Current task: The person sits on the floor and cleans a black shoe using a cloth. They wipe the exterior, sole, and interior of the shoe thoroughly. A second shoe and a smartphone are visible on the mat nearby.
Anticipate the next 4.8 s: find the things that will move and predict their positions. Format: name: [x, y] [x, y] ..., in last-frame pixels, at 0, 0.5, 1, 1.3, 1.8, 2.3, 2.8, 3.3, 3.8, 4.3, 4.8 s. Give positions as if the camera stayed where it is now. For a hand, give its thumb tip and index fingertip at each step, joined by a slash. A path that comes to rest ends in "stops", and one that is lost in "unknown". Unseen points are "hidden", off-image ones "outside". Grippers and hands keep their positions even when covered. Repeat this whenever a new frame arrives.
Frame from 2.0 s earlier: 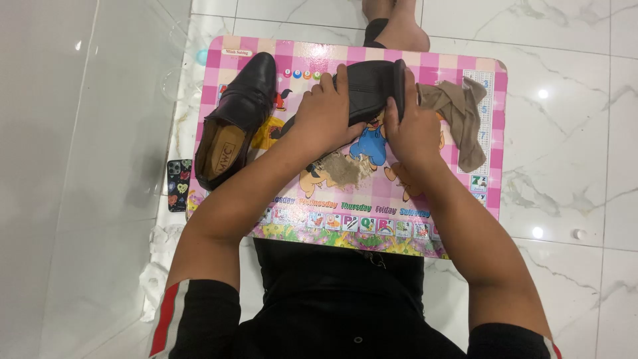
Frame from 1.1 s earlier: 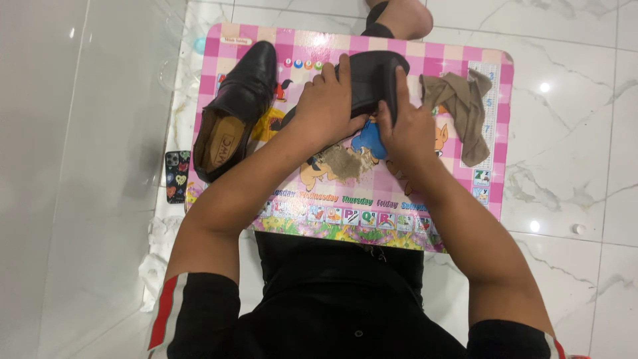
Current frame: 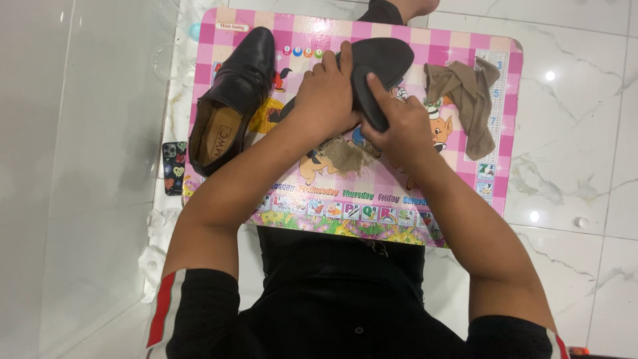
black leather shoe with Lavado insole: [351, 80] [354, 79] [355, 90] [357, 117] [358, 106] [375, 102] [371, 87] [372, 100] [370, 105] stops
black oval shoe-polishing sponge: [368, 98] [389, 84] [405, 69] [398, 83] [406, 65] [428, 55] [440, 52] [414, 60] [392, 86] [380, 100] [382, 92]
left hand: [355, 108]/[341, 42] [365, 106]/[340, 42] [370, 99]/[340, 47] [377, 103]/[348, 90] [366, 91]/[348, 87] [372, 132]/[370, 63] [362, 114]/[364, 54] [379, 98]/[374, 79] [368, 99]/[376, 88] [360, 100]/[374, 90] [364, 99]/[379, 87]
right hand: [367, 117]/[373, 75] [383, 106]/[386, 62] [403, 86]/[415, 49] [389, 103]/[402, 59] [396, 83]/[413, 38] [419, 70]/[436, 29] [435, 67]/[459, 23] [403, 76]/[418, 36] [385, 105]/[391, 60] [376, 120]/[379, 78] [375, 110]/[381, 68]

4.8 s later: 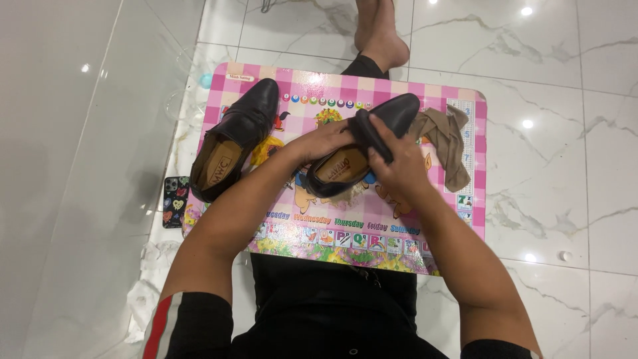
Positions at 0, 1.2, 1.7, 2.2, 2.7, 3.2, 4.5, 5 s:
black oval shoe-polishing sponge: [371, 137] [380, 127] [377, 137] [377, 136] [387, 128] [400, 118] [385, 125] [367, 139]
left hand: [357, 143]/[368, 134] [358, 141]/[371, 133] [356, 143]/[367, 135] [354, 142]/[366, 132] [361, 143]/[369, 119] [352, 140]/[367, 130] stops
right hand: [366, 152]/[370, 118] [378, 144]/[381, 110] [371, 152]/[372, 118] [372, 149]/[374, 117] [387, 140]/[388, 109] [396, 127]/[401, 99] [381, 137]/[385, 108] [361, 153]/[362, 120]

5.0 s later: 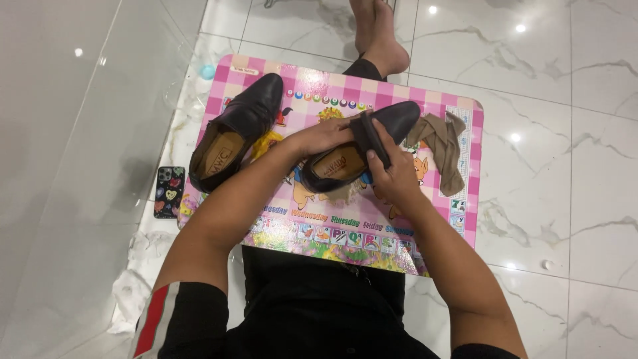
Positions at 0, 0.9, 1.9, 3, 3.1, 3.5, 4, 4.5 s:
black oval shoe-polishing sponge: [372, 140] [381, 135] [402, 116] [392, 126] [412, 117] [413, 118] [406, 121] [384, 131]
left hand: [361, 139]/[370, 134] [357, 142]/[370, 135] [364, 129]/[372, 124] [371, 133]/[379, 124] [363, 133]/[375, 133] [358, 135]/[370, 137] [356, 132]/[367, 132] [346, 135]/[358, 135]
right hand: [366, 153]/[369, 121] [380, 148]/[382, 116] [394, 126]/[404, 98] [384, 136]/[392, 108] [405, 124]/[416, 100] [411, 122]/[421, 100] [397, 129]/[409, 105] [375, 143]/[384, 114]

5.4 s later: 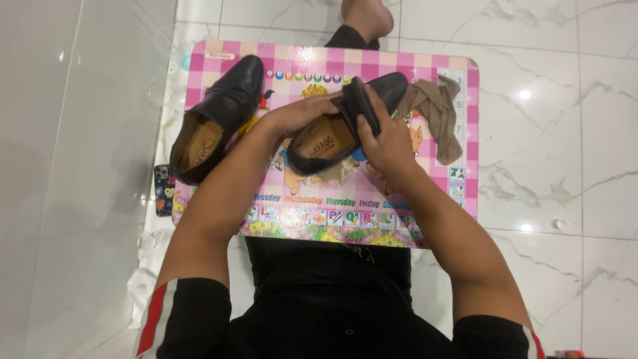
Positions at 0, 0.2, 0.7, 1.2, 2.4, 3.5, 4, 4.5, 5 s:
black oval shoe-polishing sponge: [362, 106] [393, 83] [392, 80] [367, 94] [375, 91] [387, 84] [372, 97] [358, 111] [363, 109]
left hand: [338, 108]/[352, 100] [334, 102]/[342, 105] [340, 98]/[350, 95] stops
right hand: [357, 117]/[360, 83] [392, 97]/[402, 61] [385, 88]/[399, 61] [362, 112]/[365, 75] [371, 104]/[378, 72] [388, 100]/[392, 66] [365, 114]/[363, 78] [357, 129]/[356, 93] [365, 129]/[362, 90]

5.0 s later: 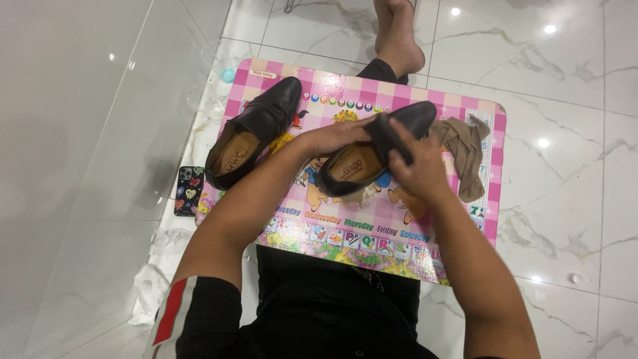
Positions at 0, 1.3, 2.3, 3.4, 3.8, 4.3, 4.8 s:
black leather shoe with Lavado insole: [374, 149] [375, 147] [372, 152] [389, 132] [379, 133] [384, 135] [386, 142]
black oval shoe-polishing sponge: [392, 140] [400, 130] [407, 129] [439, 121] [374, 156] [399, 146] [419, 134]
left hand: [371, 138]/[383, 121] [371, 135]/[383, 121] [376, 167]/[386, 123] [364, 179]/[374, 118] [368, 172]/[375, 117] [360, 181]/[370, 123] [370, 186]/[375, 120]
right hand: [391, 158]/[392, 122] [399, 146]/[398, 115] [404, 144]/[410, 113] [430, 141]/[447, 105] [378, 176]/[368, 144] [394, 159]/[399, 132] [413, 140]/[421, 120]

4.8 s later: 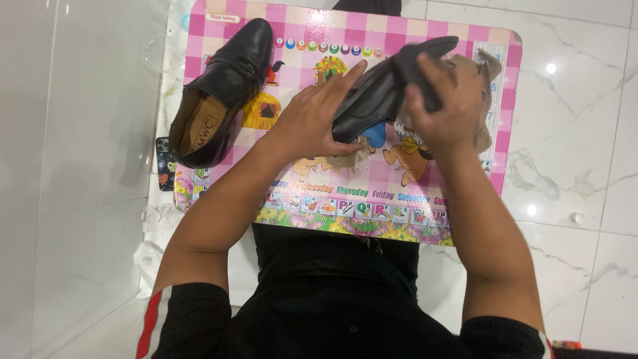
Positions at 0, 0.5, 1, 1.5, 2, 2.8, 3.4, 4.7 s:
black oval shoe-polishing sponge: [419, 78] [438, 74] [413, 91] [414, 90] [410, 95] [409, 91] [414, 92] [415, 89]
left hand: [359, 146]/[360, 64] [360, 151]/[361, 61] [355, 125]/[367, 78] [356, 96]/[351, 96] [351, 107]/[346, 107] [356, 102]/[348, 105] [354, 101]/[354, 104] [359, 95]/[359, 98]
right hand: [411, 86]/[422, 58] [430, 79]/[437, 56] [407, 101]/[411, 77] [407, 100]/[412, 76] [409, 102]/[410, 77] [407, 96]/[410, 74] [407, 100]/[414, 75] [412, 96]/[415, 70]

